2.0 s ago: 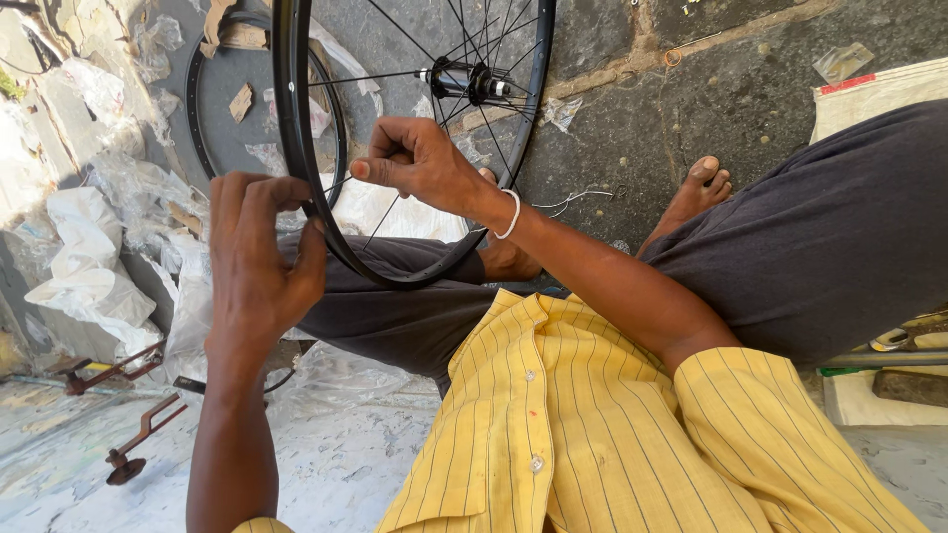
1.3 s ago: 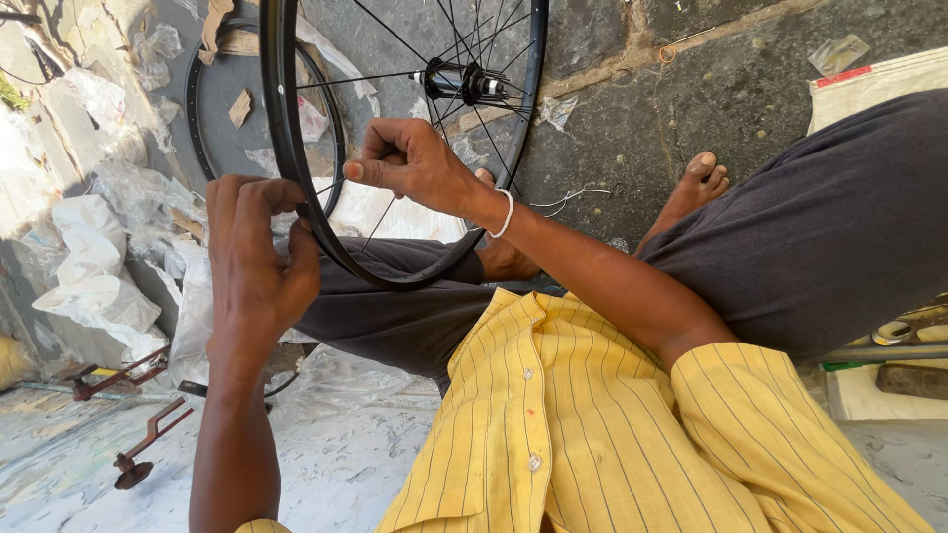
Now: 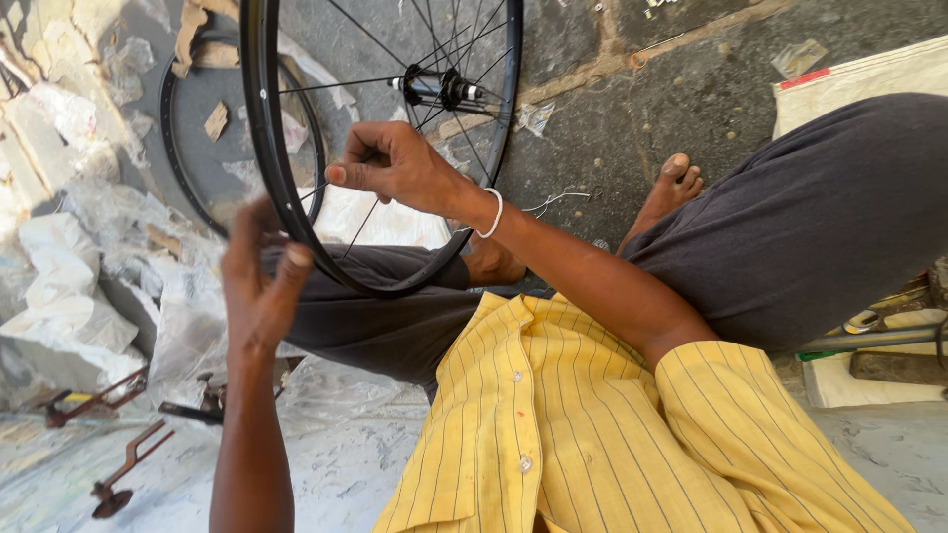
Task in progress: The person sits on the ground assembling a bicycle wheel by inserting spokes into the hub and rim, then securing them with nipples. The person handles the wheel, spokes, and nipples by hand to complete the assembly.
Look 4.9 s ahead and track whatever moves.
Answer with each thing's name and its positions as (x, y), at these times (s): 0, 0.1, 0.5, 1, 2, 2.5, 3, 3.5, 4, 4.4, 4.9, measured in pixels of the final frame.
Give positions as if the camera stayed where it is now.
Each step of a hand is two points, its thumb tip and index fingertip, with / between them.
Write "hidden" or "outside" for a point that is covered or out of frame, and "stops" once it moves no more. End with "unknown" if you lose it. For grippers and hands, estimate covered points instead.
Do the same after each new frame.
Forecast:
partly laced black bicycle wheel: (415, 92) (395, 84) (403, 29) outside outside outside outside outside outside (382, 15) (489, 88)
left hand: (309, 243)/(285, 204) (373, 267)/(323, 199) (406, 137)/(355, 115) (455, 153)/(409, 135) (455, 150)/(416, 144) (482, 125)/(432, 87) (451, 84)/(412, 39) (438, 90)/(415, 53) (476, 98)/(432, 38) (407, 152)/(424, 137) (373, 215)/(399, 212)
right hand: (330, 177)/(356, 180) (322, 162)/(337, 161) (410, 112)/(416, 107) (344, 42)/(329, 10) outside outside (384, 79)/(331, 56) (378, 87)/(332, 59) (403, 73)/(357, 33) outside (559, 40)/(558, 33)

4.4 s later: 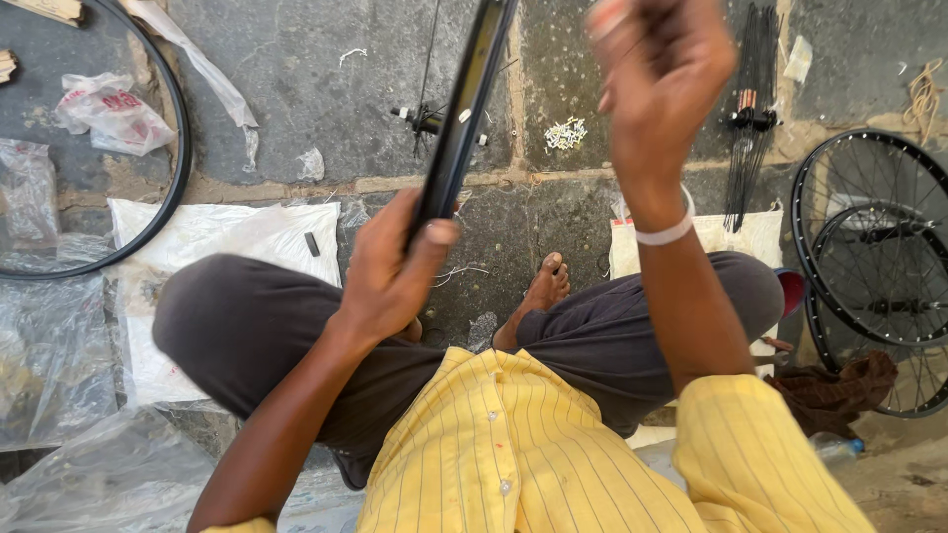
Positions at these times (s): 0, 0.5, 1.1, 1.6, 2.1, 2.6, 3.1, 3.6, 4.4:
partly laced black bicycle wheel: (462, 118) (430, 169) (430, 174) (428, 159) (441, 150) (434, 145) (432, 145) (434, 139) (425, 153)
left hand: (457, 231)/(449, 217) (389, 274)/(391, 271) (385, 267)/(392, 259) (381, 273)/(386, 273) (385, 275)/(387, 282) (384, 272)/(392, 276) (383, 272)/(395, 268) (381, 271)/(388, 274) (369, 270)/(377, 269)
right hand: (619, 31)/(615, 39) (461, 143)/(460, 137) (460, 145)/(462, 145) (478, 105)/(480, 93) (503, 65)/(500, 52) (489, 58)/(486, 49) (490, 56)/(492, 47) (494, 61)/(488, 33) outside/(505, 1)

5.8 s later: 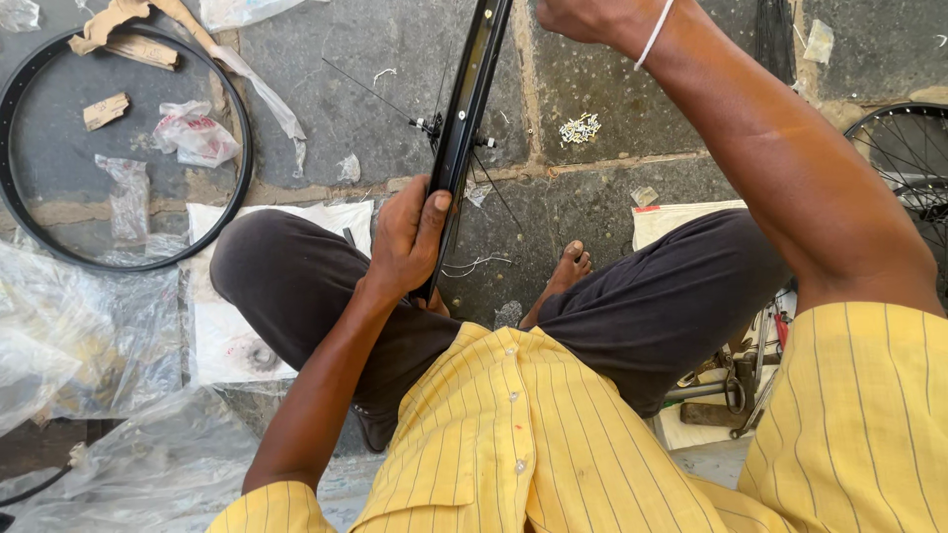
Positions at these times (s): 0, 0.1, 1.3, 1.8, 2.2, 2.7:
partly laced black bicycle wheel: (462, 126) (459, 126) (437, 103) (444, 123) (465, 136) (470, 133)
left hand: (444, 193)/(439, 207) (441, 202)/(444, 208) (414, 196)/(409, 211) (376, 145)/(377, 127) (343, 146)/(343, 172) (318, 136)/(337, 162)
right hand: outside/(567, 11) outside/(567, 3) (530, 19)/(535, 29) (420, 153)/(414, 185) (403, 151)/(405, 182) (395, 142)/(396, 174)

